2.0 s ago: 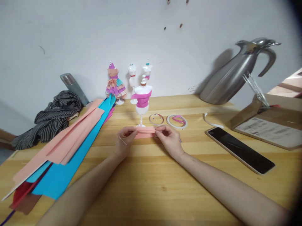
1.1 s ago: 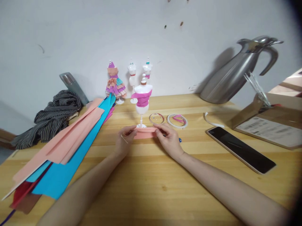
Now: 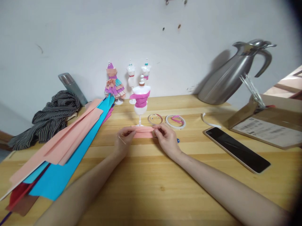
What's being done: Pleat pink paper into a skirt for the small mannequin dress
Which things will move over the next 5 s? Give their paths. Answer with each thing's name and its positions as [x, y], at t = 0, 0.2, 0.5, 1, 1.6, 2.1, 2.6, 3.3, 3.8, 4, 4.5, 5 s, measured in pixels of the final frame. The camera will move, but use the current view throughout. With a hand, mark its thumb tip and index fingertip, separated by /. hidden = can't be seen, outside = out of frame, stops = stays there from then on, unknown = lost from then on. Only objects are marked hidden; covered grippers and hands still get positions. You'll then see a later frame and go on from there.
pleated pink paper: [143, 132] [143, 132] [144, 132] [143, 131] [144, 132] [143, 135] [145, 135] [144, 132] [135, 147] [133, 156] [139, 163] [138, 174]
left hand: [136, 131]/[137, 130] [136, 131]/[136, 130] [136, 132]/[136, 131] [136, 131]/[136, 131] [137, 131]/[135, 131] [136, 131]/[136, 130] [138, 132]/[137, 132] [133, 130]/[132, 130] [131, 138]/[132, 138] [133, 142]/[133, 141] [136, 150]/[137, 148] [135, 158]/[138, 158]
right hand: [156, 130]/[153, 129] [155, 130]/[153, 130] [155, 130]/[154, 131] [153, 129]/[154, 130] [155, 130]/[155, 132] [154, 130]/[154, 131] [155, 129]/[155, 131] [159, 125]/[155, 123] [145, 141]/[140, 134] [145, 142]/[136, 136] [148, 145]/[145, 145] [146, 152]/[144, 151]

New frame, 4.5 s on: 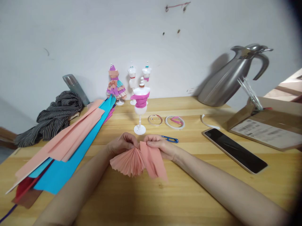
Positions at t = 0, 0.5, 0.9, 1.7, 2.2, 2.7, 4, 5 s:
pleated pink paper: [139, 160] [138, 171] [138, 170] [138, 166] [137, 163] [137, 161] [144, 163] [153, 155]
left hand: [136, 148]/[137, 146] [135, 156]/[137, 156] [137, 155]/[139, 155] [138, 152]/[140, 152] [137, 149]/[138, 149] [136, 149]/[138, 147] [146, 147]/[139, 146] unknown
right hand: [147, 144]/[145, 144] [146, 151]/[144, 150] [146, 154]/[142, 150] [145, 153]/[142, 148] [148, 150]/[149, 148] [148, 146]/[146, 142] [142, 150]/[146, 148] [148, 141]/[150, 141]

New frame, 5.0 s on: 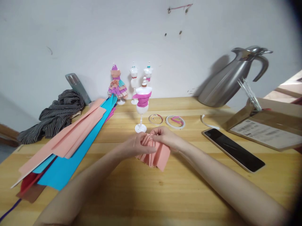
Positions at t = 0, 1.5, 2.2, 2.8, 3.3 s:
pleated pink paper: [154, 153] [153, 123] [150, 116] [148, 112] [148, 111]
right hand: [149, 140]/[151, 140] [153, 115]/[156, 115] [152, 107]/[153, 106] [151, 102]/[152, 102] [154, 101]/[155, 100]

